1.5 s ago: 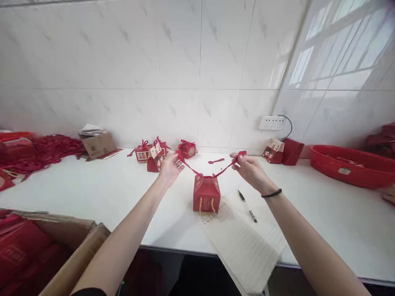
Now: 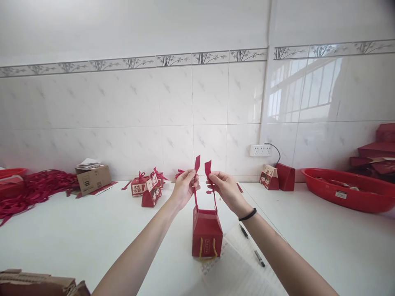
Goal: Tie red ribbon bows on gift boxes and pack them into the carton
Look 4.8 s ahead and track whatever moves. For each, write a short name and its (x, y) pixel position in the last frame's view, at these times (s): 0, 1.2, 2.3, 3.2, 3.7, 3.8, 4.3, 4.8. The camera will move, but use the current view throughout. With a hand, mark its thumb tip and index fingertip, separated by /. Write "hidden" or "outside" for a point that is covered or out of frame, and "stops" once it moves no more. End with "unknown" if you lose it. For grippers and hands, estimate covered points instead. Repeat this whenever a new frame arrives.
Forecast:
red satin ribbon: (207, 174) (199, 181) (202, 183) (205, 214) (207, 219) stops
left hand: (199, 170)/(195, 174) (201, 171)/(203, 176) (195, 179)/(198, 179) (167, 221)/(165, 225) (162, 232)/(160, 231) (165, 227)/(163, 219) (195, 220)/(187, 232) (192, 224)/(184, 231)
right hand: (208, 174)/(208, 178) (204, 187)/(203, 188) (211, 177)/(210, 175) (246, 212)/(247, 204) (251, 230)/(249, 221) (243, 224)/(243, 219) (214, 219)/(220, 234) (220, 216)/(226, 233)

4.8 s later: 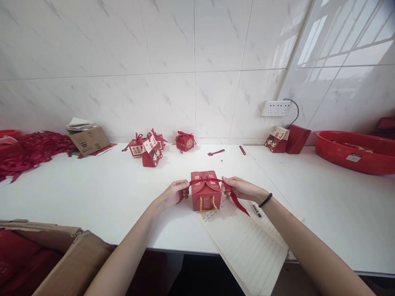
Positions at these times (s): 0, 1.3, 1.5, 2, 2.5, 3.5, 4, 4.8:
red satin ribbon: (205, 181) (205, 182) (205, 180) (201, 173) (201, 174) (203, 176) stops
left hand: (192, 183)/(184, 189) (189, 183)/(179, 187) (191, 174)/(182, 178) (199, 172)/(193, 174) (198, 172)/(196, 175) (203, 179)/(201, 185) (204, 174)/(204, 181) (195, 172)/(198, 181)
right hand: (221, 177)/(225, 191) (222, 182)/(228, 189) (219, 172)/(220, 178) (203, 173)/(200, 176) (205, 175)/(205, 168) (207, 176)/(207, 169) (208, 174)/(207, 176) (216, 175)/(212, 180)

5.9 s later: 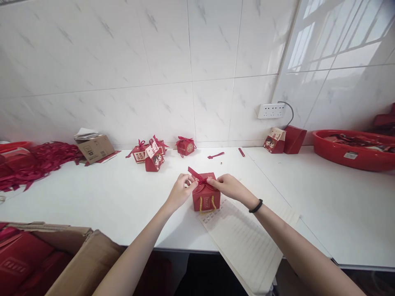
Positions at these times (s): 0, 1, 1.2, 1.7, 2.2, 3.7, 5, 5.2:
red gift box with gold cord handles: (206, 195) (206, 195) (206, 195) (206, 195) (206, 195) (206, 195) (204, 196) (196, 197)
left hand: (197, 182)/(194, 185) (197, 182)/(192, 188) (196, 182)/(192, 188) (204, 179)/(205, 182) (203, 181)/(210, 183) (195, 182)/(191, 191) (200, 193)/(188, 184) (183, 186)/(179, 181)
right hand: (206, 180)/(224, 188) (216, 184)/(217, 189) (218, 182)/(219, 190) (213, 171)/(215, 177) (203, 168)/(206, 167) (212, 176)/(223, 188) (216, 176)/(211, 178) (213, 186)/(211, 189)

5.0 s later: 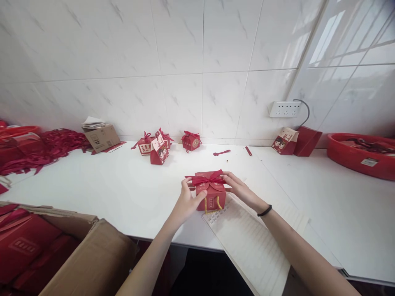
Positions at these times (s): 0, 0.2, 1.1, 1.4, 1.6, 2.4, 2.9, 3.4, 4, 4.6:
red gift box with gold cord handles: (210, 193) (201, 194) (198, 194) (199, 192) (199, 192) (200, 194) (200, 193) (200, 193) (201, 194) (205, 192)
red satin ribbon: (208, 180) (201, 180) (200, 182) (201, 180) (201, 181) (202, 181) (203, 181) (203, 181) (208, 181) (207, 181)
left hand: (206, 191)/(193, 180) (188, 182)/(184, 176) (194, 183)/(198, 177) (195, 180)/(201, 177) (191, 183)/(197, 174) (195, 176)/(190, 184) (196, 172)/(192, 179) (194, 175)/(195, 176) (202, 179)/(202, 183) (201, 179)/(200, 183)
right hand: (224, 174)/(217, 175) (220, 184)/(217, 187) (200, 205)/(195, 205) (194, 199)/(189, 191) (198, 198)/(193, 198) (206, 200)/(201, 204) (206, 200)/(202, 204) (206, 200)/(202, 204) (206, 201)/(204, 206) (201, 206)/(199, 213)

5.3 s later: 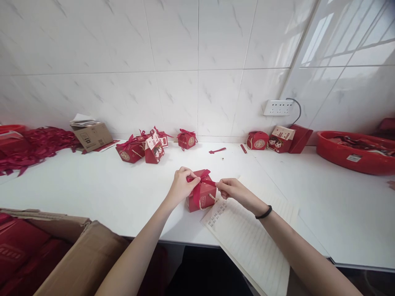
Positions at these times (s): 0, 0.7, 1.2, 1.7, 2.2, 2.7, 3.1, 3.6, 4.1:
left hand: (198, 177)/(196, 181) (199, 178)/(198, 181) (199, 178)/(198, 182) (200, 178)/(199, 180) (200, 178)/(200, 181) (201, 176)/(201, 178) (191, 170)/(188, 180) (188, 172)/(186, 181) (193, 173)/(190, 180)
right hand: (214, 184)/(222, 193) (197, 196)/(195, 201) (198, 196)/(192, 199) (190, 209)/(184, 209) (217, 186)/(226, 197) (203, 167)/(206, 173) (202, 172)/(207, 175) (205, 173)/(213, 178) (208, 197)/(206, 164)

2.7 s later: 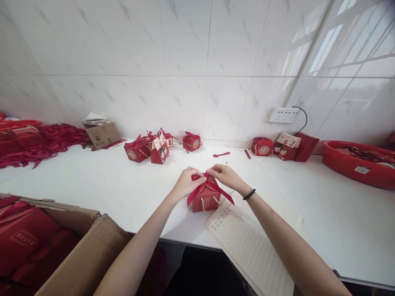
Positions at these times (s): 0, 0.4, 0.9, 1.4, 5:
black and clear pen: (254, 203) (254, 203) (254, 203) hidden (247, 197)
left hand: (205, 178)/(205, 180) (197, 172)/(193, 181) (193, 173)/(191, 182) (198, 175)/(194, 181) (161, 286)/(173, 257)
right hand: (208, 169)/(210, 175) (207, 174)/(211, 177) (210, 175)/(218, 181) (212, 199)/(211, 167) (246, 206)/(242, 199)

